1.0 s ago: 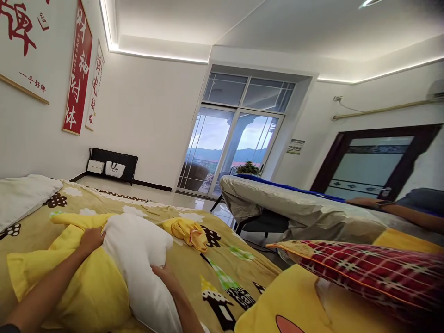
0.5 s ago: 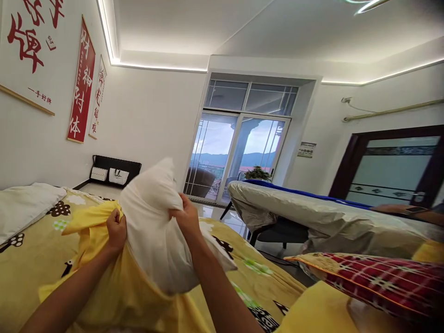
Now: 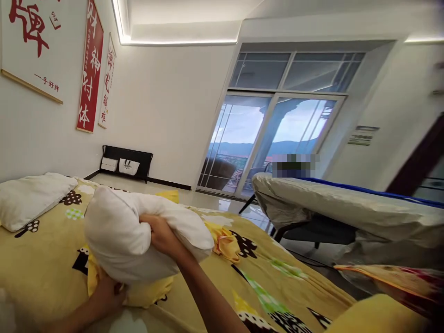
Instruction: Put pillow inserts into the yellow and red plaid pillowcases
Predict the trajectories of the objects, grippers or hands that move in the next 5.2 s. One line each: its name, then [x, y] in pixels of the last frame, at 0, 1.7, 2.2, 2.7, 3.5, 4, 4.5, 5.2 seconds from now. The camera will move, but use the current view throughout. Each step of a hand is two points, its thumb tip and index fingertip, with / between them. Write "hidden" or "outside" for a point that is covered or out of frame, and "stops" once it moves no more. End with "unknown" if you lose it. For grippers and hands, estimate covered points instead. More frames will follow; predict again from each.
white pillow insert: [139, 236] [128, 283] [129, 305] [128, 307] [127, 309] [127, 316] [114, 305] [113, 321]
yellow bunny pillowcase: [132, 287] [145, 235] [145, 235] [145, 239] [134, 225] [133, 234] [139, 234] [140, 235]
left hand: [121, 286]/[117, 295] [103, 306]/[104, 300] outside/[122, 322] [111, 256]/[110, 256] [108, 251]/[106, 244] [96, 247]/[95, 251] [97, 241]/[95, 246] [128, 244]/[129, 240]

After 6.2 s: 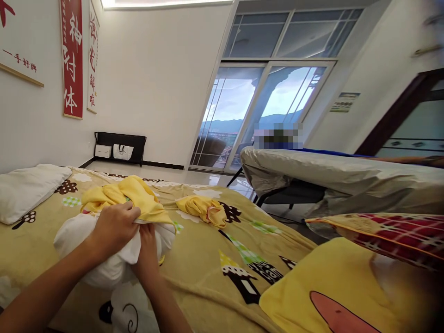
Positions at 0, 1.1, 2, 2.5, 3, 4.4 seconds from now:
white pillow insert: [111, 250] [109, 230] [119, 236] [120, 228] [124, 216] hidden
yellow bunny pillowcase: [132, 199] [133, 187] [137, 194] [129, 186] [128, 180] [121, 179]
left hand: [133, 217]/[131, 221] [121, 191]/[119, 201] [98, 202]/[94, 207] [98, 205]/[97, 203] [92, 203]/[93, 205] [118, 186]/[111, 200]
right hand: [125, 229]/[123, 210] [135, 205]/[131, 200] [98, 247]/[106, 222] [121, 226]/[114, 207] [111, 224]/[110, 207] unknown

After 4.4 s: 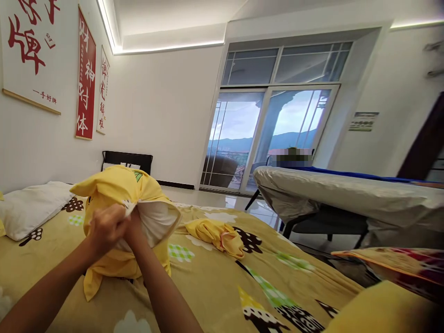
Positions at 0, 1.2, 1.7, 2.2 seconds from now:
white pillow insert: hidden [101, 253] [98, 247] [92, 228]
yellow bunny pillowcase: [125, 199] [161, 266] [154, 257] [130, 273]
left hand: [122, 205]/[115, 218] [55, 243]/[51, 253] [74, 219]/[77, 216] [50, 206]/[49, 207]

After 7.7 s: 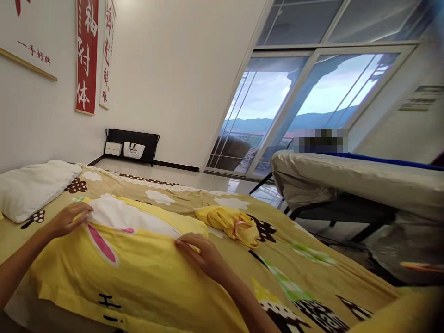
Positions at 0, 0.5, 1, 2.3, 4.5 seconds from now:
white pillow insert: [128, 218] [123, 215] hidden [139, 229] [133, 236]
yellow bunny pillowcase: [132, 268] [140, 267] [151, 270] [136, 277] [164, 192]
left hand: [87, 218]/[91, 217] [93, 214]/[83, 222] [88, 195]/[78, 204] [97, 203]/[100, 194] [66, 138]/[64, 144]
right hand: [180, 241]/[179, 248] [188, 222]/[203, 238] [205, 221]/[202, 218] [213, 238]/[212, 224] [266, 177]/[269, 184]

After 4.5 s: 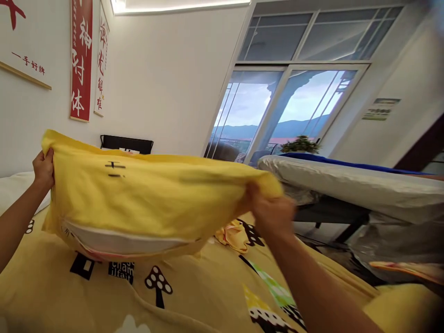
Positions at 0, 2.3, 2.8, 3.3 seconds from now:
white pillow insert: [121, 243] [103, 248] [117, 210] [105, 237]
yellow bunny pillowcase: [149, 199] [163, 188] [138, 166] [162, 218]
left hand: [56, 146]/[55, 151] [168, 83]/[162, 97] outside/[96, 25] [82, 82]/[78, 91]

